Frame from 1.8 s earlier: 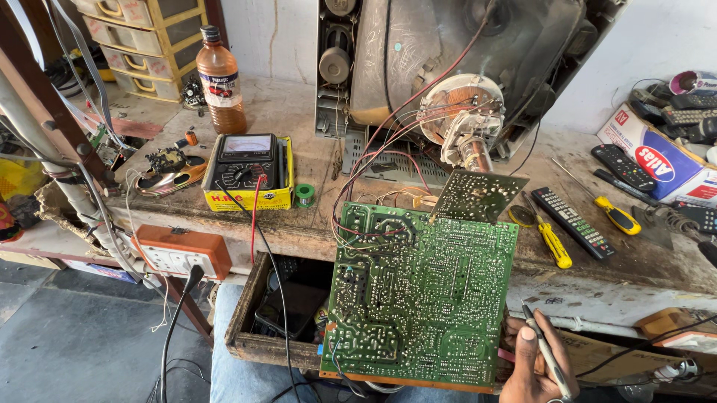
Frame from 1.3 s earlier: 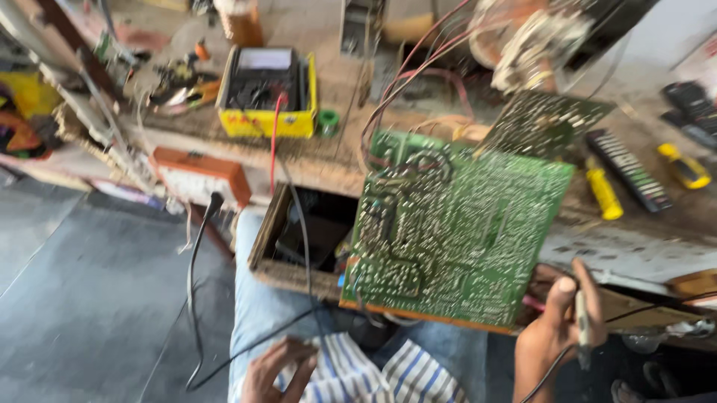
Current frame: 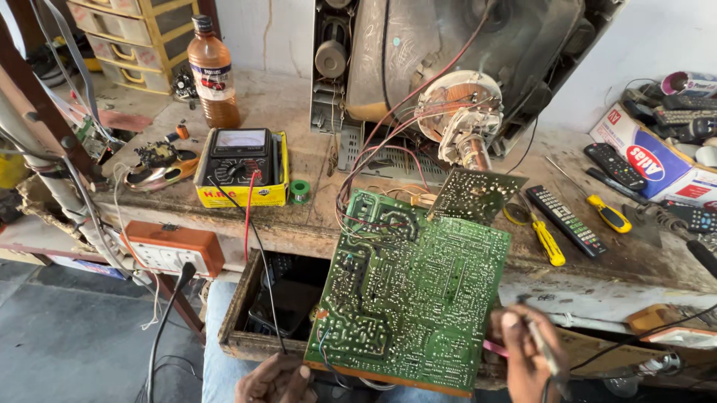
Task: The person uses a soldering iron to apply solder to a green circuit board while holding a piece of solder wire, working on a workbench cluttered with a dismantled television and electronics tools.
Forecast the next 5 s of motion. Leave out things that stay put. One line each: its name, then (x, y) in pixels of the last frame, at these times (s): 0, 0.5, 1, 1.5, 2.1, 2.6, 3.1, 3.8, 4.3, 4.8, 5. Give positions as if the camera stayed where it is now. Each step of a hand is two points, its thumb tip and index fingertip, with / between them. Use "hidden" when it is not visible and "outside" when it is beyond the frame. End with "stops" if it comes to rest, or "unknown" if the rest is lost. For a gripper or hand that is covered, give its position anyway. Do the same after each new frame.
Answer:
grey test probe with black lead: (546, 351) (550, 249) (558, 258) (567, 257) (563, 263) (553, 266) (567, 282) (558, 277) (563, 283) (570, 400) outside
left hand: (303, 370)/(303, 370) (304, 359)/(304, 360) (302, 366)/(300, 362) (299, 362)/(302, 360) (306, 363)/(312, 362) (309, 364)/(313, 362) (306, 370)/(310, 363) (307, 358)/(306, 348) (306, 361)/(306, 358) (306, 363)/(303, 362) (307, 364)/(304, 365)
right hand: (510, 320)/(511, 308) (508, 238)/(516, 231) (511, 240)/(522, 233) (518, 237)/(530, 230) (514, 233)/(529, 231) (515, 234)/(533, 233) (531, 240)/(543, 243) (528, 240)/(536, 238) (531, 246)/(543, 239) (555, 356)/(564, 345) (522, 355)/(528, 343)

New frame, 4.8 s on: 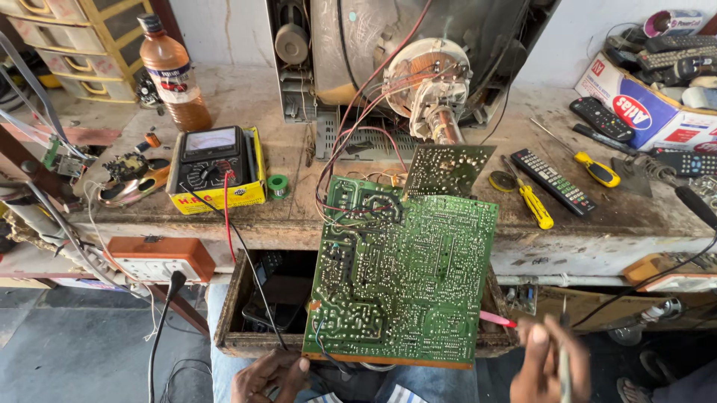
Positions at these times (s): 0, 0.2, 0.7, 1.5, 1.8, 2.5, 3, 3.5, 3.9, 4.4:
grey test probe with black lead: (565, 364) (546, 376) (508, 402) outside outside (436, 315) (425, 310) (427, 313) (397, 332) (377, 343)
black power plug with cord: (177, 281) (177, 281) (177, 281) (162, 286) (201, 309) (259, 330) (273, 331) stops
left hand: (303, 358)/(301, 356) (304, 358)/(302, 359) (152, 306)/(152, 303) (168, 294)/(163, 304) (211, 319)/(193, 312) (281, 318)/(280, 317) (295, 320)/(296, 311) stops
right hand: (547, 322)/(556, 310) (516, 324)/(522, 312) (434, 348)/(437, 334) outside/(445, 400) outside/(451, 394) (401, 293)/(403, 279) (392, 293)/(394, 278) (388, 292)/(394, 279) (378, 296)/(386, 285) (373, 298)/(379, 289)

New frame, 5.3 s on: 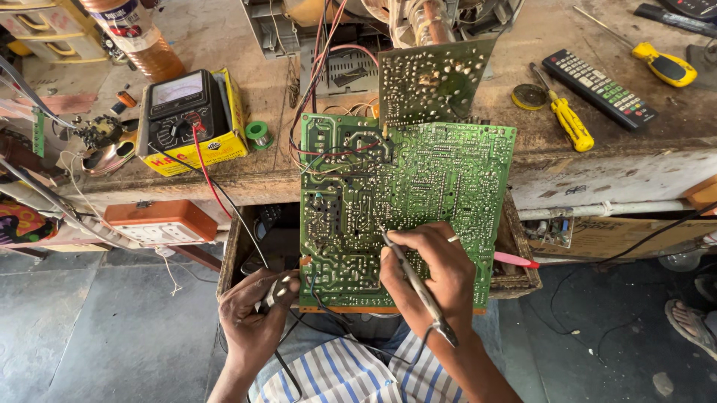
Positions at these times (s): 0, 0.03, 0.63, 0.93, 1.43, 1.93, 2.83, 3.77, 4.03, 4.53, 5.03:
grey test probe with black lead: (418, 285) (419, 286) (425, 272) (431, 267) (434, 272) (453, 251) (453, 254) (449, 264) (443, 259) (471, 283) (457, 277)
right hand: (387, 250)/(392, 234) (388, 250)/(393, 234) (389, 243)/(396, 228) (393, 239)/(400, 225) (394, 240)/(399, 227) (405, 229)/(406, 217) (409, 228)/(412, 214) (405, 236)/(408, 220) (400, 231)/(406, 214) (427, 255)/(430, 239) (414, 249)/(417, 233)

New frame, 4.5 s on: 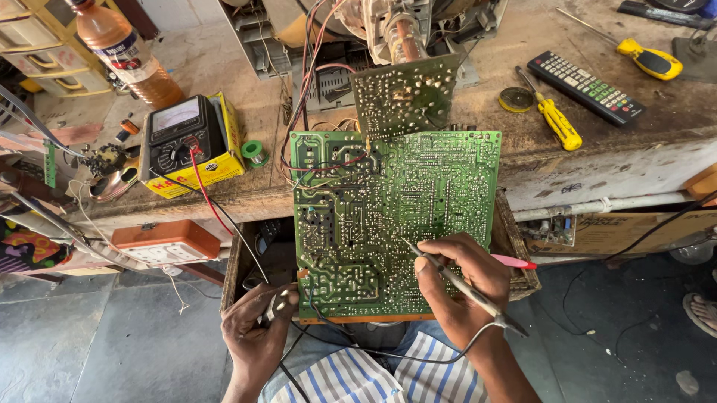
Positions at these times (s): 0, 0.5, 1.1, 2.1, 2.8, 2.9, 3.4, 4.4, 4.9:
grey test probe with black lead: (463, 287) (449, 281) (435, 278) hidden hidden hidden hidden hidden hidden
black power plug with cord: (276, 307) (275, 306) (275, 306) (267, 277) (259, 288) stops
black-handled soldering iron: hidden hidden hidden outside hidden hidden hidden (524, 257) (515, 248)
left hand: (294, 294)/(294, 284) (294, 295)/(294, 284) (295, 295)/(294, 283) (272, 271)/(280, 269) (281, 280)/(281, 278) stops
right hand: (419, 260)/(421, 245) (406, 255)/(408, 240) (399, 253)/(401, 235) outside outside outside outside (590, 272)/(569, 267) (578, 255)/(555, 261)

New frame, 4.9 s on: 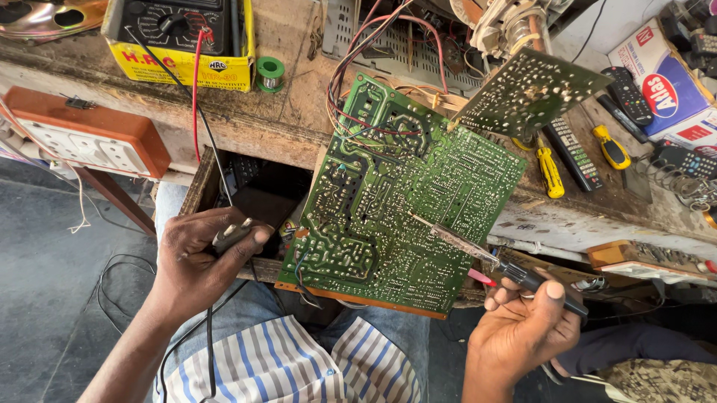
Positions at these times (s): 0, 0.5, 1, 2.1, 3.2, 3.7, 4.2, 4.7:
black-handled soldering iron: (501, 265) (497, 262) (499, 264) (497, 263) (509, 271) (488, 269) stops
right hand: (558, 285)/(531, 285) (555, 284)/(529, 282) (555, 284)/(526, 283) (556, 285)/(530, 284) (571, 298)/(535, 292) (541, 293)/(530, 282) stops

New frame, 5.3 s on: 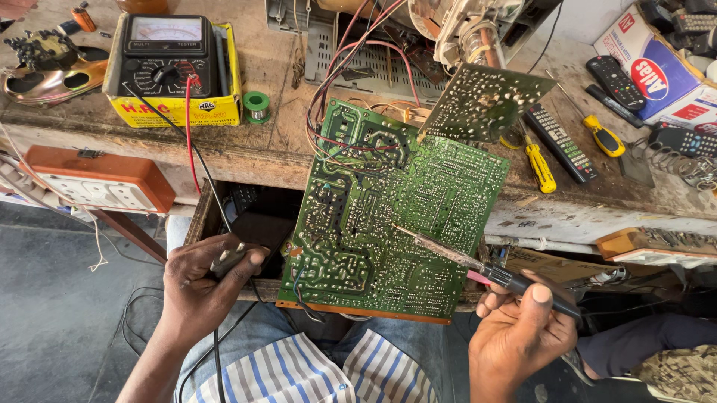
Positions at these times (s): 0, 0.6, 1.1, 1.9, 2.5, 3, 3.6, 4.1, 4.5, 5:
black-handled soldering iron: (484, 269) (489, 270) (500, 268) (488, 260) (488, 260) (488, 260) (493, 263) stops
right hand: (540, 289)/(522, 282) (546, 288)/(525, 282) (558, 289)/(533, 284) (543, 279)/(522, 270) (542, 278)/(524, 267) (542, 279)/(521, 270) (551, 284)/(527, 276) stops

